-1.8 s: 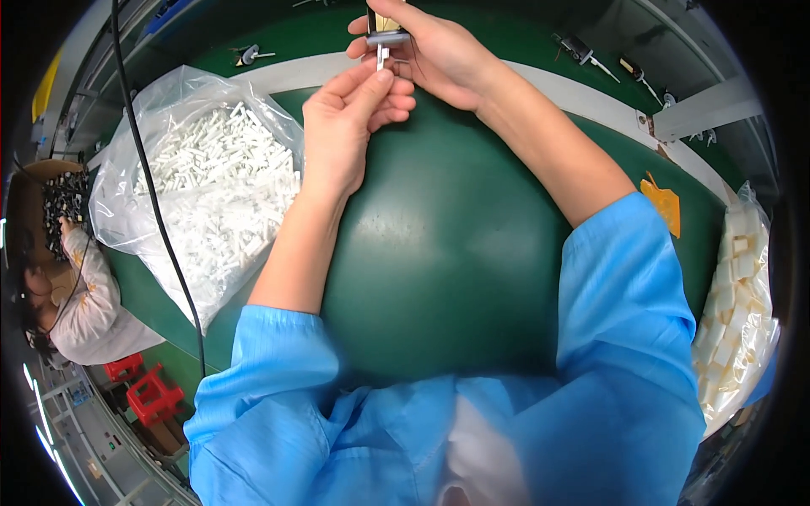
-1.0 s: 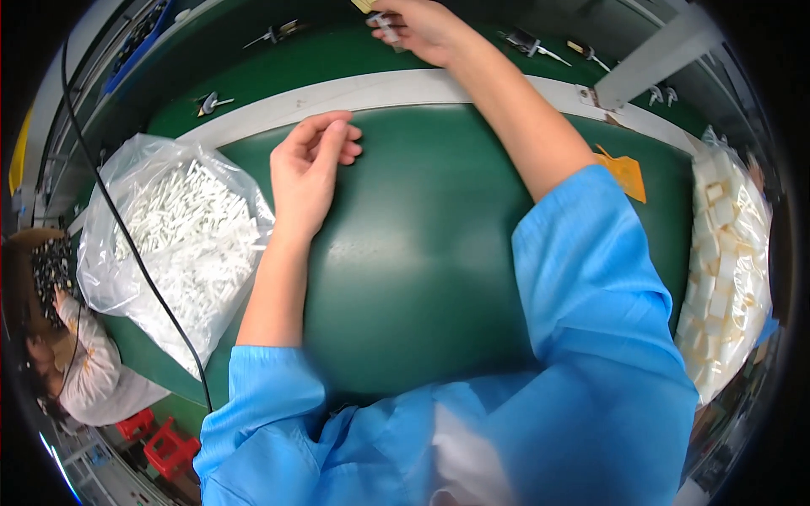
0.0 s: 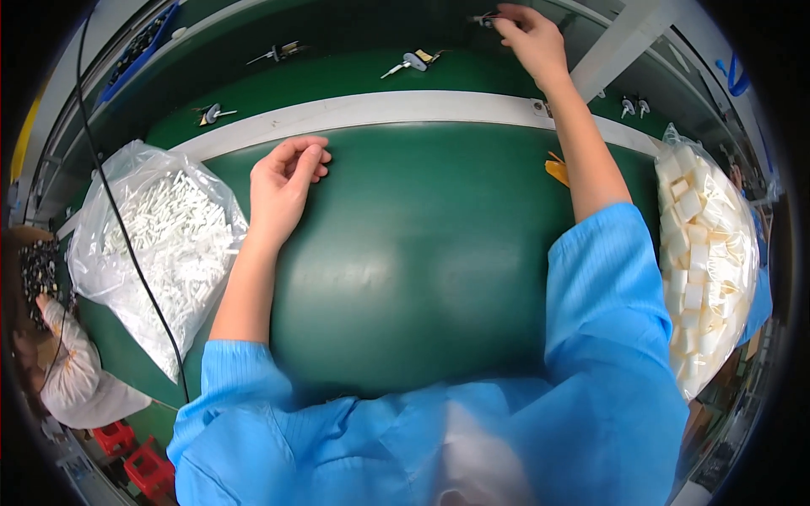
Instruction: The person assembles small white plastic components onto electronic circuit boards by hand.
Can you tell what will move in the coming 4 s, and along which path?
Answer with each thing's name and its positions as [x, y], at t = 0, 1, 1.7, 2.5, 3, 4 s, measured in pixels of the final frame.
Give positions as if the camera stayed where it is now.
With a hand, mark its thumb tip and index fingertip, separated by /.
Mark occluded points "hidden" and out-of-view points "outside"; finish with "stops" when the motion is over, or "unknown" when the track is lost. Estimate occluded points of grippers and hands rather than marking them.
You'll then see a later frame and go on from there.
circuit board with grey cap: [491, 19] [521, 63] stops
circuit board with grey cap: [285, 52] [285, 52] [310, 45] [335, 39] [322, 70] [323, 67]
left hand: [316, 148]/[324, 143] [273, 45]/[276, 31] [234, 74]/[262, 63] [327, 39]/[320, 35] [314, 59]/[327, 57] [318, 60]/[327, 53]
right hand: [499, 20]/[501, 8] [324, 142]/[322, 140] [174, 254]/[178, 228] [335, 176]/[349, 168] [381, 178]/[370, 154] [374, 102]/[369, 99]

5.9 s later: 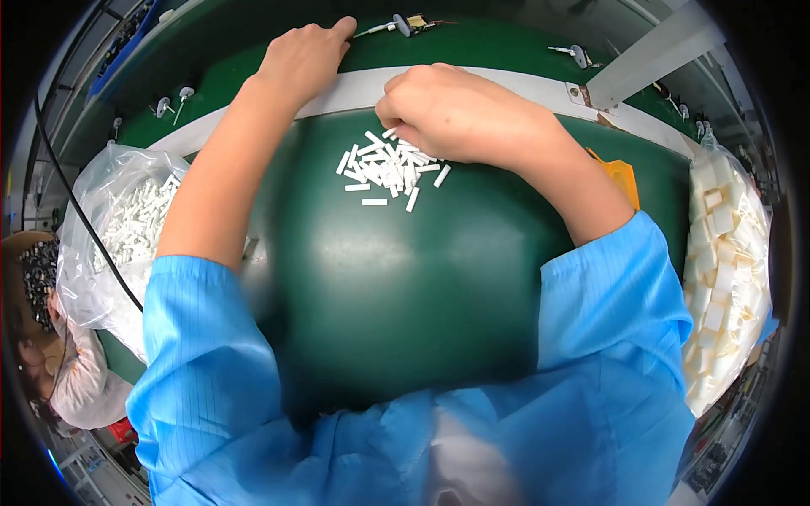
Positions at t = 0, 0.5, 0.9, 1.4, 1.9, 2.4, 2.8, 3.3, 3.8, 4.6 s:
circuit board with grey cap: hidden [318, 26] [318, 33] [340, 34] [367, 30] stops
circuit board with grey cap: [186, 94] [186, 94] [186, 94] [186, 94] [186, 94] [258, 52] [313, 30] [316, 37] [348, 25] [333, 39]
white plastic sleeve: hidden [368, 59] [355, 84] [364, 41] [364, 57] [340, 48] stops
white plastic sleeve: hidden hidden hidden hidden hidden hidden [353, 92] [362, 85] [373, 38] hidden
left hand: [344, 41]/[337, 35] [315, 21]/[329, 14] [310, 17]/[324, 13] [327, 22]/[353, 19] [349, 7]/[372, 10] [246, 33]/[224, 21] [296, 3]/[319, 10] [310, 19]/[316, 15] [339, 20]/[361, 19] [319, 5]/[298, 12]
right hand: [422, 122]/[417, 122] [371, 73]/[372, 78] [359, 97]/[365, 97] [373, 47]/[370, 58] [371, 79]/[380, 66] [416, 126]/[419, 120] [362, 100]/[354, 90] [366, 96]/[371, 98] [383, 49]/[378, 50] [454, 124]/[460, 119]

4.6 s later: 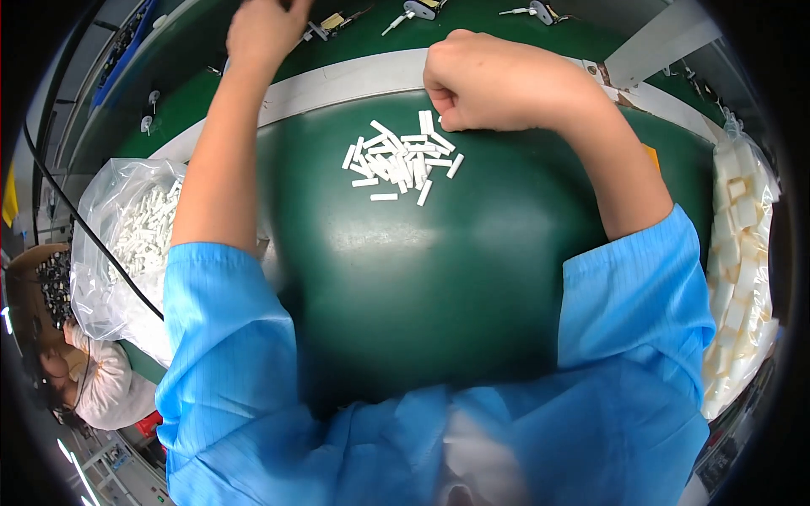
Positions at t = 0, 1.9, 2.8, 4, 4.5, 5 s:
circuit board with grey cap: hidden [338, 29] [550, 22] stops
circuit board with grey cap: [153, 97] [153, 97] hidden outside [297, 24] [324, 17]
white plastic sleeve: [442, 120] [368, 38] [288, 28] hidden hidden hidden
white plastic sleeve: hidden hidden hidden [351, 60] [348, 79] [364, 35]
left hand: outside/[286, 2] [339, 11]/[360, 5] [201, 53]/[189, 51] outside [293, 5]/[313, 5] [321, 13]/[342, 8]
right hand: [463, 108]/[468, 102] [379, 47]/[387, 48] [403, 127]/[374, 135] [352, 69]/[351, 72] [354, 91]/[364, 97] [371, 46]/[376, 43]

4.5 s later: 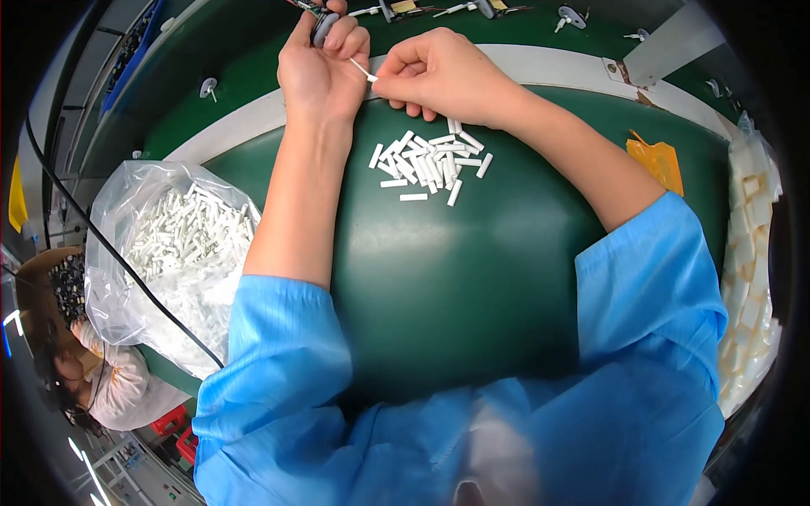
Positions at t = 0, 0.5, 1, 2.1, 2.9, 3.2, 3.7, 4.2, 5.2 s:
circuit board with grey cap: [323, 23] [348, 16] [358, 10] [568, 14] stops
circuit board with grey cap: [209, 87] [209, 87] [209, 87] hidden [371, 10] [368, 22] [377, 22] [361, 33] [327, 60]
white plastic sleeve: [372, 78] [387, 34] [383, 27] hidden hidden hidden hidden hidden hidden
white plastic sleeve: hidden hidden hidden hidden [352, 83] [340, 82] [331, 80] [329, 79] [324, 75]
left hand: [312, 4]/[333, 4] [342, 12]/[362, 7] [349, 3]/[366, 3] [364, 157]/[366, 155] [352, 92]/[353, 84] [339, 92]/[344, 84] [327, 90]/[335, 80] [322, 88]/[330, 79] [299, 80]/[318, 76]
right hand: [380, 90]/[389, 96] [394, 45]/[399, 42] [390, 43]/[396, 35] [241, 41]/[245, 41] outside outside outside outside [338, 42]/[349, 51]

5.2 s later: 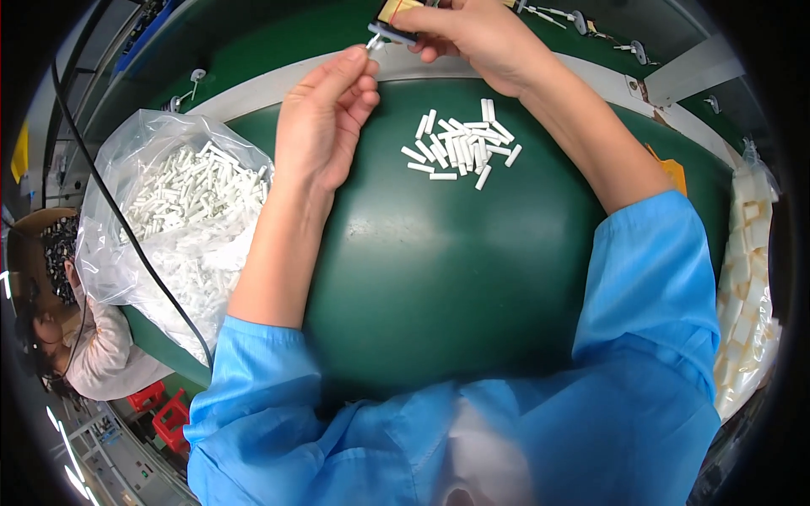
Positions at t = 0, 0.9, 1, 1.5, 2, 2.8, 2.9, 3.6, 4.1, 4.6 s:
circuit board with grey cap: [397, 22] [441, 10] [463, 7] outside outside outside outside outside hidden hidden
circuit board with grey cap: [197, 76] [197, 76] [197, 76] [197, 76] [197, 76] [219, 49] [212, 32] [482, 27] [478, 29] [447, 50]
white plastic sleeve: [372, 44] [398, 8] [425, 3] outside outside outside outside hidden hidden hidden
white plastic sleeve: hidden hidden hidden [423, 109] [413, 91] [398, 66] [397, 63] [366, 61] [374, 60] [392, 67]
left hand: [346, 45]/[362, 47] [364, 57]/[351, 43] [373, 69]/[367, 57] [413, 114]/[403, 116] [412, 94]/[404, 88] [381, 75]/[380, 74] [390, 69]/[392, 64] [363, 69]/[367, 60] [373, 72]/[373, 58] [383, 78]/[378, 69]
right hand: [389, 18]/[396, 28] [450, 2]/[447, 2] outside [405, 25]/[400, 21] [268, 15]/[249, 10] [258, 40]/[254, 47] [252, 17]/[246, 22] [466, 24]/[460, 34] [464, 20]/[456, 34] [441, 45]/[441, 63]

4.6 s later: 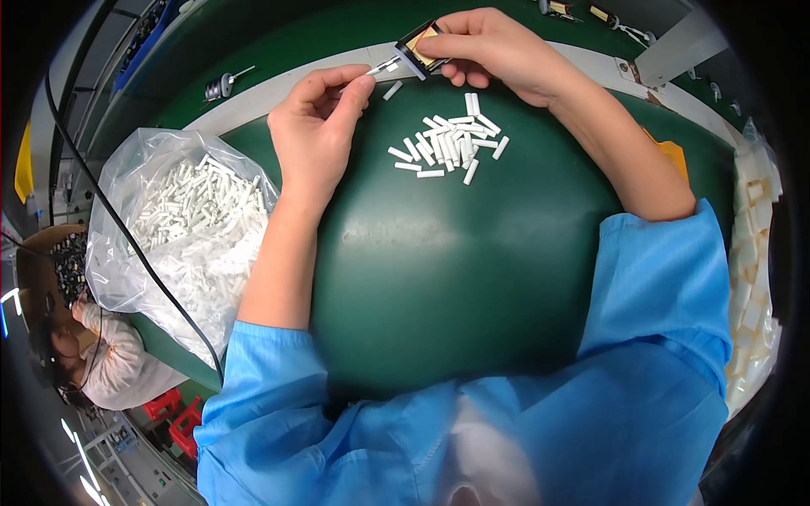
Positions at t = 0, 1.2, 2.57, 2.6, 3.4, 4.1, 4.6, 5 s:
circuit board with grey cap: [421, 51] [444, 92] [521, 4] stops
circuit board with grey cap: [220, 87] [220, 87] [236, 72] [233, 64] [454, 32] [448, 35] [431, 57] [440, 75]
white plastic sleeve: [377, 71] [414, 93] [468, 1] [468, 1] hidden hidden hidden hidden
white plastic sleeve: [392, 90] hidden hidden hidden [366, 70] [373, 70] [387, 73] [400, 78]
left hand: [367, 83]/[362, 74] [400, 99]/[391, 83] [369, 94]/[371, 80] [366, 91]/[369, 79] [363, 77]/[366, 70] [370, 80]/[371, 69] [379, 82]/[375, 75] [388, 87]/[385, 75]
right hand: [422, 45]/[425, 63] [448, 91]/[450, 91] [268, 59]/[275, 43] [274, 50]/[282, 35] [454, 23]/[445, 22] [441, 25]/[434, 23] [431, 46]/[427, 46] [438, 56]/[436, 67]

